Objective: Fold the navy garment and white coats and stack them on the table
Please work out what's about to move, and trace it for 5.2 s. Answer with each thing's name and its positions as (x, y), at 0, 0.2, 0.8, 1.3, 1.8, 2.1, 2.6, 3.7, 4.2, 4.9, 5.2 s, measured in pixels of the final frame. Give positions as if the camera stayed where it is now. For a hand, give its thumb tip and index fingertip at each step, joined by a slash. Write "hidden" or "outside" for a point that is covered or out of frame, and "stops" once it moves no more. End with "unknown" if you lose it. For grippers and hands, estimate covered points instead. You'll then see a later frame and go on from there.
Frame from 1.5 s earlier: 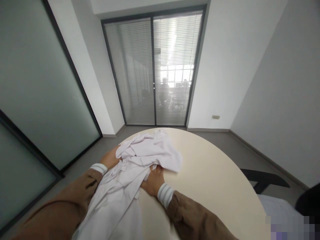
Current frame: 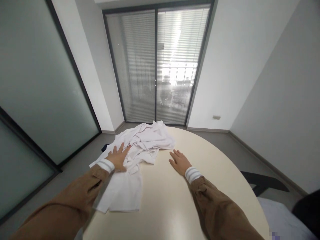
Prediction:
white coat: (140, 148) (148, 146) (145, 148) (145, 148) (145, 148) (145, 148) (145, 148) (150, 146) (158, 154) (174, 162) (181, 173)
pile of white coats: (110, 160) (115, 172) (128, 178) stops
left hand: (126, 169)/(131, 146) (157, 162)/(157, 146) (169, 181)/(173, 172) (170, 181)/(174, 173) (171, 178)/(173, 168) unknown
right hand: (170, 160)/(171, 152) (182, 167)/(180, 159) (190, 180)/(185, 171) (188, 181)/(185, 171) unknown

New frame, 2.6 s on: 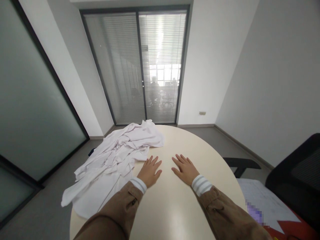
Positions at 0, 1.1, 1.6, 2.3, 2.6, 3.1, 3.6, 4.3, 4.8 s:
white coat: (134, 147) (139, 143) (146, 149) (163, 156) (170, 165) (170, 185) (169, 188) (174, 190) (174, 190)
left hand: (160, 171)/(162, 162) (140, 145)/(141, 146) (163, 160)/(164, 160) (149, 163)/(148, 156) (162, 170)/(159, 171) (156, 202)/(151, 203) (160, 155)/(153, 143) (154, 161)/(157, 151) (157, 155)/(158, 158)

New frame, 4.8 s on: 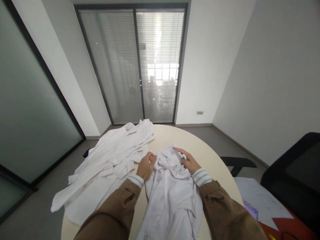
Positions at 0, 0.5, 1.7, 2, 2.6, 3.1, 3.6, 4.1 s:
white coat: (171, 191) (171, 188) (169, 187) (168, 186) (163, 184) (161, 186) (165, 188) (174, 190)
left hand: (155, 156)/(155, 159) (149, 153)/(152, 148) (149, 149)/(151, 146) (157, 163)/(150, 158) unknown
right hand: (182, 162)/(173, 149) (179, 153)/(180, 143) (194, 148)/(195, 145) (188, 154)/(195, 149) (199, 155)/(206, 152) (200, 159)/(202, 157) (209, 164)/(212, 157) (215, 161)/(221, 150)

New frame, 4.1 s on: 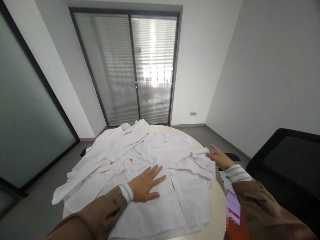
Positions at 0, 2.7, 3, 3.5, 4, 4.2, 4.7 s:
white coat: (167, 181) (166, 180) (167, 179) (163, 175) stops
left hand: (159, 197)/(166, 178) (145, 150)/(145, 150) (148, 160)/(150, 160) (147, 153)/(148, 153) (145, 145)/(145, 148) (145, 146)/(145, 148) (144, 142)/(142, 147)

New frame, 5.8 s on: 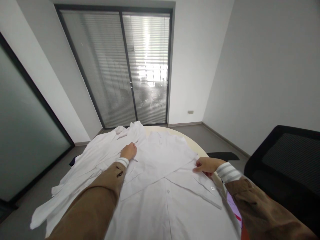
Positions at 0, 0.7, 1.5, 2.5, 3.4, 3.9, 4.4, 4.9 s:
white coat: (162, 185) (164, 184) (164, 187) (166, 185) (167, 178) (167, 178) (166, 179) (166, 181)
left hand: (136, 146)/(135, 148) (139, 141)/(138, 139) (140, 166)/(139, 162) (141, 167)/(141, 165) (140, 165)/(141, 163) (138, 162)/(139, 165) (137, 162)/(138, 166) (134, 161)/(135, 164)
right hand: (196, 174)/(200, 173) (196, 180)/(203, 178) (198, 162)/(197, 155) (200, 156)/(196, 153) (190, 138)/(188, 138) (187, 140)/(191, 145) (190, 147)/(194, 149) (195, 150)/(198, 154)

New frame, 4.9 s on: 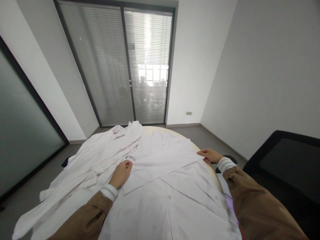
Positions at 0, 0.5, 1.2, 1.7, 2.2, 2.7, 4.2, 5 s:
white coat: (165, 185) (165, 185) (166, 186) (166, 185) (166, 185) (167, 181) (165, 178) (165, 178)
left hand: (132, 163)/(133, 167) (135, 164)/(135, 169) (137, 165)/(134, 169) (134, 167)/(135, 165) (135, 179)/(144, 175) (161, 156)/(162, 147) (154, 139)/(151, 137) (156, 141)/(154, 139)
right hand: (195, 153)/(197, 157) (195, 153)/(195, 155) (197, 152)/(199, 155) (184, 153)/(187, 147) (174, 158)/(177, 148) unknown

